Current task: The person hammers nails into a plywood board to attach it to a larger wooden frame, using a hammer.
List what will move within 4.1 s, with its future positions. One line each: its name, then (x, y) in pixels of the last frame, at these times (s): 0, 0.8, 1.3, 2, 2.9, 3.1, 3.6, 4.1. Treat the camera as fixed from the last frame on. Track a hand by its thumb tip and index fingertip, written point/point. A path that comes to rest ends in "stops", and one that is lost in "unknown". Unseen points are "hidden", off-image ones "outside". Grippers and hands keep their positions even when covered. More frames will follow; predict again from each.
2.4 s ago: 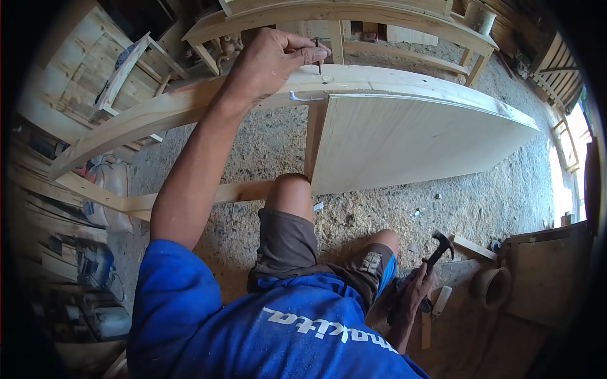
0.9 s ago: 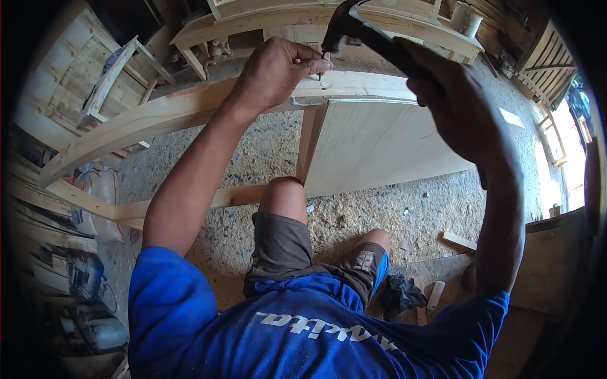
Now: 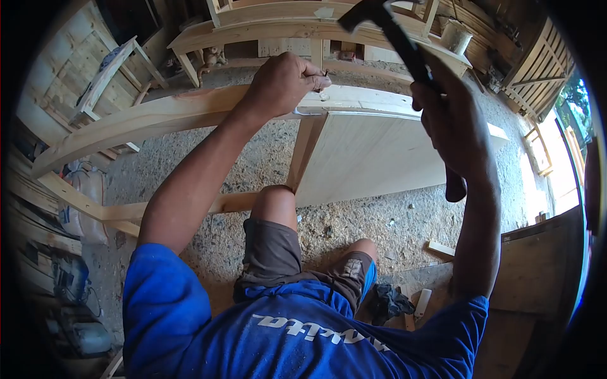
claw hammer: (414, 62) (477, 128) (378, 108) (516, 105) (371, 117) (479, 116) (383, 105) (398, 308)
wooden frame with plywood panel: (337, 159) (342, 157) (338, 160) (336, 159) (332, 161) (333, 159) (335, 161) (339, 142)
left hand: (326, 86)/(321, 80) (338, 141)/(317, 115) (340, 142)/(321, 114) (338, 140)/(316, 113) (337, 138)/(317, 113) (335, 140)/(316, 114) (336, 142)/(314, 114) (322, 142)/(305, 120)
right hand: (417, 87)/(414, 53) (482, 80)/(469, 64) (422, 112)/(425, 85) (518, 78)/(512, 71) (415, 111)/(408, 101) (460, 54)/(455, 66) (403, 122)/(405, 89) (390, 314)/(398, 308)

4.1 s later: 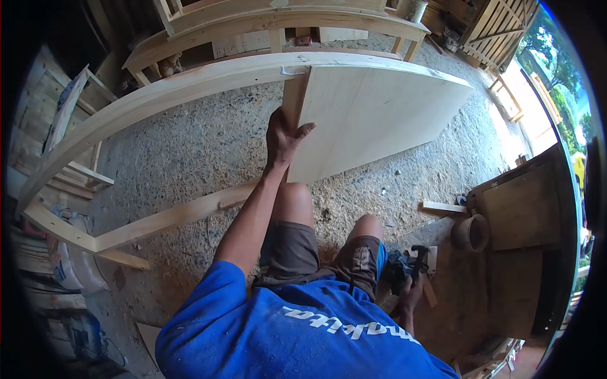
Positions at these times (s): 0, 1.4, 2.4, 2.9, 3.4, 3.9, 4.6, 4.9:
claw hammer: (416, 268) hidden (360, 262) (360, 265) (360, 265) (360, 265) (360, 263) (369, 253)
wooden frame with plywood panel: (332, 123) (293, 157) (285, 175) (287, 170) (285, 176) stops
small steel nail: hidden hidden hidden hidden hidden hidden (276, 213) (260, 176)
left hand: (315, 126)/(292, 108) (260, 130)/(258, 145) (284, 182)/(274, 171) (296, 203)/(294, 192) (312, 236)/(313, 229) (344, 254)/(347, 247) (279, 211)/(279, 211) (261, 176)/(260, 175)
right hand: (411, 276)/(416, 269) (385, 266)/(387, 259) (364, 276)/(365, 271) (411, 277)/(411, 277) (403, 269)/(401, 269) (396, 268)/(395, 269) (360, 274)/(365, 272) (367, 264)/(373, 261)

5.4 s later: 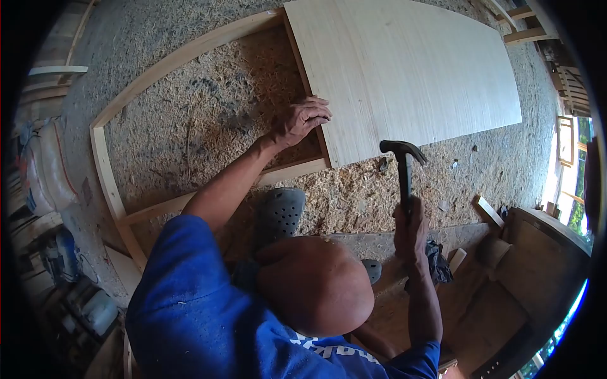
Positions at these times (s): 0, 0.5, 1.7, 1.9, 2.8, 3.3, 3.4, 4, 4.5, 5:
claw hammer: (405, 188) (355, 149) (380, 156) (378, 159) (377, 153) (381, 148) (351, 146) (359, 146) (399, 147) (347, 147)
left hand: (326, 122)/(328, 117) (325, 122)/(328, 116) (329, 128)/(328, 116) (330, 122)/(328, 120) (325, 118)/(326, 112) (324, 119)/(327, 114) (324, 117)/(327, 111) (305, 107)/(323, 93) stops
right hand: (401, 209)/(407, 197) (356, 174)/(366, 143) (377, 182)/(390, 154) (376, 181)/(389, 154) (373, 177)/(388, 148) (362, 170)/(379, 141) (355, 170)/(364, 140) (359, 168)/(373, 141) (370, 171)/(388, 146) (354, 166)/(360, 142)

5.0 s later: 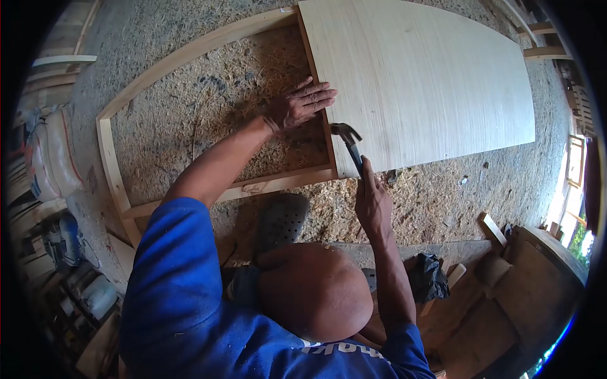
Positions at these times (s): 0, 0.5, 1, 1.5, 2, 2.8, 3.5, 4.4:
claw hammer: (357, 158) (386, 183) (380, 229) (380, 229) (380, 229) (382, 221) (397, 180) (355, 88)
left hand: (313, 112)/(334, 99) (313, 114)/(335, 99) (333, 127)/(316, 115) (333, 130)/(319, 128) (336, 135)/(310, 127) (360, 171)/(361, 167) (318, 56)/(321, 52) (317, 56)/(321, 52)
right hand: (362, 182)/(370, 158) (379, 200)/(392, 182) (425, 269)/(428, 269) (419, 281)/(421, 278) (430, 275)/(428, 275) (382, 228)/(391, 229) (387, 194)/(396, 185) (351, 97)/(366, 70)

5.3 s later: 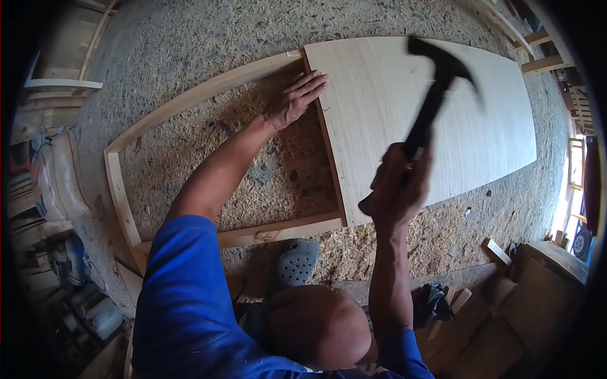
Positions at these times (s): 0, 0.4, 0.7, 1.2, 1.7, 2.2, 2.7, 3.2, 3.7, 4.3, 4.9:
claw hammer: (423, 123) (413, 120) (359, 134) (379, 143) (406, 230) (403, 269) (403, 269) (403, 269) (403, 269) (405, 267) (427, 202)
black plastic bag: (432, 304) (432, 304) (432, 304) (432, 304) (432, 304) (434, 303) (427, 293) (429, 299) (438, 304) stops
small steel nail: hidden hidden hidden hidden hidden hidden hidden hidden (421, 263) (315, 87) (308, 43)
left hand: (305, 103)/(328, 87) (305, 98)/(328, 83) (305, 95)/(328, 79) (304, 100)/(327, 84) (322, 115)/(327, 94) (344, 173)/(341, 149) (354, 233)/(349, 200) (354, 232)/(360, 214) (413, 263)/(415, 254) (319, 86)/(316, 85) (308, 45)/(307, 42)
right hand: (396, 155)/(419, 127) (386, 155)/(412, 129) (360, 154)/(373, 126) (362, 156)/(375, 129) (405, 249)/(425, 243) (434, 316)/(440, 317) (427, 301)/(426, 302) (445, 295)/(444, 297) (435, 267)/(436, 267) (392, 272)/(408, 271) (413, 216)/(423, 208)

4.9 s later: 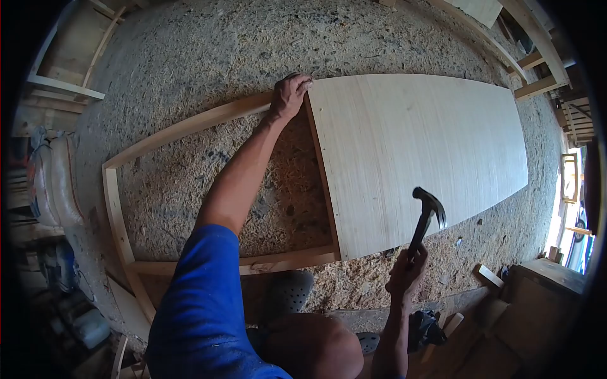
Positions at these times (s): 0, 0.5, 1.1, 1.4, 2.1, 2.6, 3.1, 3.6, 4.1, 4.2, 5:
claw hammer: (418, 237) (330, 101) (372, 73) (342, 89) (387, 78) (343, 96) (360, 128) (447, 178) (448, 179) (448, 180) (434, 210)
left hand: (310, 82)/(309, 78) (308, 82)/(309, 78) (308, 88)/(303, 80) (325, 138)/(309, 130) (326, 141)/(308, 130) (323, 134)/(310, 127) (322, 132)/(311, 127) (384, 80)/(376, 77) (385, 79)/(378, 77) (385, 79)/(378, 76) (321, 171)/(338, 139)
right hand: (405, 251)/(414, 243) (336, 122)/(345, 94) (365, 98)/(384, 69) (345, 118)/(362, 89) (352, 106)/(376, 77) (343, 124)/(358, 99) (361, 149)/(371, 125) (449, 193)/(458, 182) (452, 193)/(461, 181) (452, 194)/(462, 180) (423, 224)/(421, 231)

